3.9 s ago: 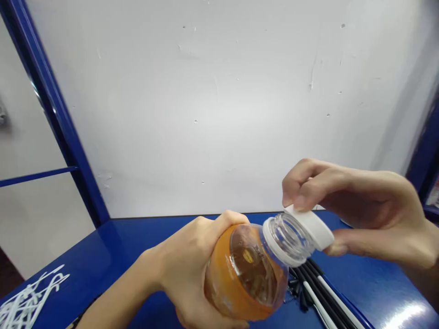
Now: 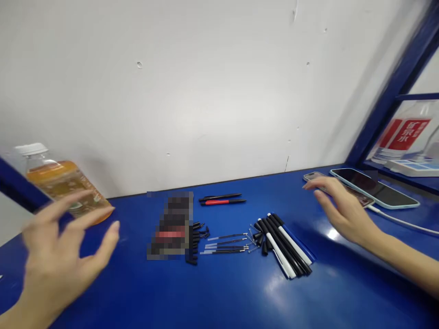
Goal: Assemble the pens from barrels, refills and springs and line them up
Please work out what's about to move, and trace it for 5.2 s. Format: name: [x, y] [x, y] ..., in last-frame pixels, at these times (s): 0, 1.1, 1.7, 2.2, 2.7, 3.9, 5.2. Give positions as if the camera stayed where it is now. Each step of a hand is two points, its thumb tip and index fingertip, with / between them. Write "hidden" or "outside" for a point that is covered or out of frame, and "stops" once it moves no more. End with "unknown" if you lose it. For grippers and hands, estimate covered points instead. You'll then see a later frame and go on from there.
red pen with black grip: [222, 202] [225, 257] [221, 284] [222, 288] [223, 287] [194, 271] [207, 271]
right hand: [315, 195]/[308, 192] [257, 246]/[273, 284] [256, 283]/[256, 295] [254, 286]/[246, 281] [252, 290]/[241, 295] [260, 267]/[252, 274] [268, 260]/[264, 261]

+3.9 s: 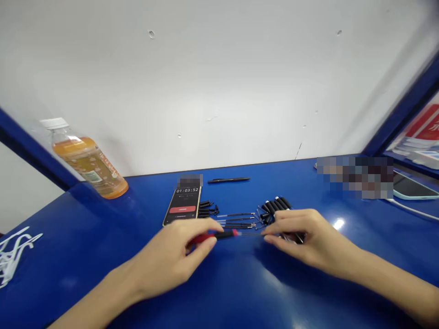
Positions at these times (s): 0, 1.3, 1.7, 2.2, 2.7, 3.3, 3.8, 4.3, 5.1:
red pen with black grip: [206, 238] [217, 241] [220, 244] [221, 244] [220, 245] [247, 232] [264, 197] [264, 195] [258, 206]
left hand: [215, 239]/[224, 235] [222, 242]/[227, 232] [223, 247]/[228, 237] [225, 246]/[229, 236] [224, 248]/[228, 237] [221, 247]/[234, 235] [198, 205]/[201, 208] [204, 196]/[203, 201] [263, 205]/[259, 208]
right hand: [268, 237]/[260, 243] [276, 233]/[272, 234] [281, 240]/[274, 239] [268, 233]/[264, 231] [281, 229]/[277, 232] [265, 236]/[253, 236] [279, 204]/[271, 203] [270, 206]/[267, 211] [269, 215]/[270, 223]

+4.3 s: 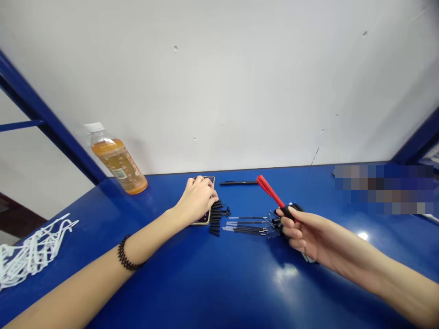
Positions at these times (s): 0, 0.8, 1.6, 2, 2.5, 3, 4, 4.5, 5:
red pen with black grip: [278, 199] [275, 210] [237, 240] [198, 237] [204, 231] [200, 225] [332, 229] [324, 230] [324, 230]
black pen: [240, 183] [240, 183] [240, 183] [240, 183] [240, 183] [240, 183] [242, 181] [239, 218] [246, 258]
left hand: [217, 196]/[216, 201] [277, 209]/[273, 211] [246, 245]/[247, 248] [205, 241]/[210, 244] [207, 234]/[211, 232] [212, 236]/[213, 227] [240, 183]/[240, 178] [233, 220]/[234, 220] [232, 267]/[243, 260]
right hand: [285, 211]/[281, 215] [283, 219]/[284, 227] [251, 243]/[257, 261] [244, 203]/[235, 204] [232, 205]/[229, 209] [228, 202]/[221, 203] [305, 202]/[304, 206] [298, 204]/[292, 200] [271, 253]/[280, 282]

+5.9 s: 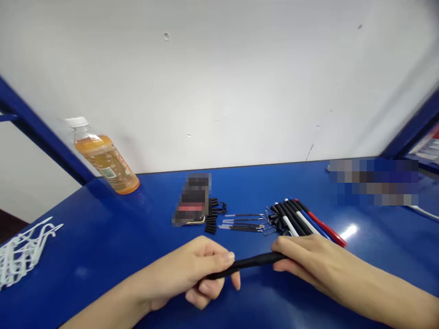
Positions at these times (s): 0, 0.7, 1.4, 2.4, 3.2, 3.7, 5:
black pen: [247, 263] [247, 251] [248, 254] [220, 228] [227, 200] [232, 201] [222, 231]
thin pen refill: hidden hidden hidden [262, 217] [248, 209] [248, 209] hidden
left hand: [239, 252]/[236, 288] [234, 239]/[228, 271] [239, 240]/[235, 279] [223, 231]/[211, 240] [228, 203]/[225, 211] [235, 209]/[232, 214] [229, 235]/[230, 241]
right hand: [275, 264]/[280, 275] [280, 250]/[272, 254] [275, 250]/[269, 242] [283, 218]/[277, 224] [269, 201]/[265, 203] [288, 184]/[279, 185] [277, 197]/[273, 203]

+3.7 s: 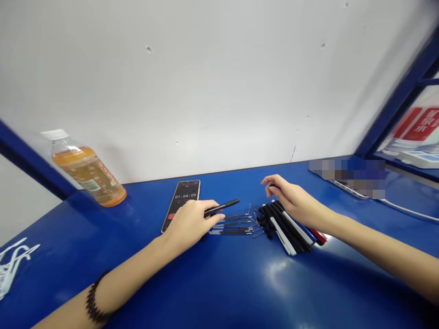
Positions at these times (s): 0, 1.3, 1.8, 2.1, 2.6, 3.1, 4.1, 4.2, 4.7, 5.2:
black pen: [219, 207] [209, 238] [234, 255] [236, 235] [252, 198] [254, 199] [249, 211] [247, 210] [231, 206] [200, 250]
left hand: [223, 215]/[220, 220] [215, 242]/[217, 248] [226, 272]/[230, 255] [203, 245]/[210, 239] [193, 206]/[196, 207] [201, 201]/[202, 206] [252, 214]/[250, 216] [249, 210]/[246, 213] [230, 203]/[228, 211] [199, 254]/[203, 262]
right hand: [271, 188]/[263, 189] [262, 201]/[260, 207] [253, 257]/[242, 254] [259, 230]/[249, 230] [266, 203]/[261, 212] [263, 211]/[257, 210] [258, 222]/[251, 226] [258, 223]/[250, 223] [256, 229]/[250, 228] [205, 246]/[197, 254]

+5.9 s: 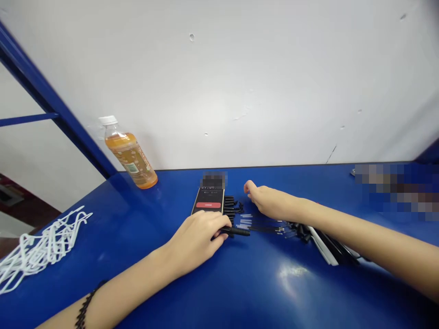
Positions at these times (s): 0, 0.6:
right hand: [254, 198]/[247, 198] [242, 198]/[244, 202]

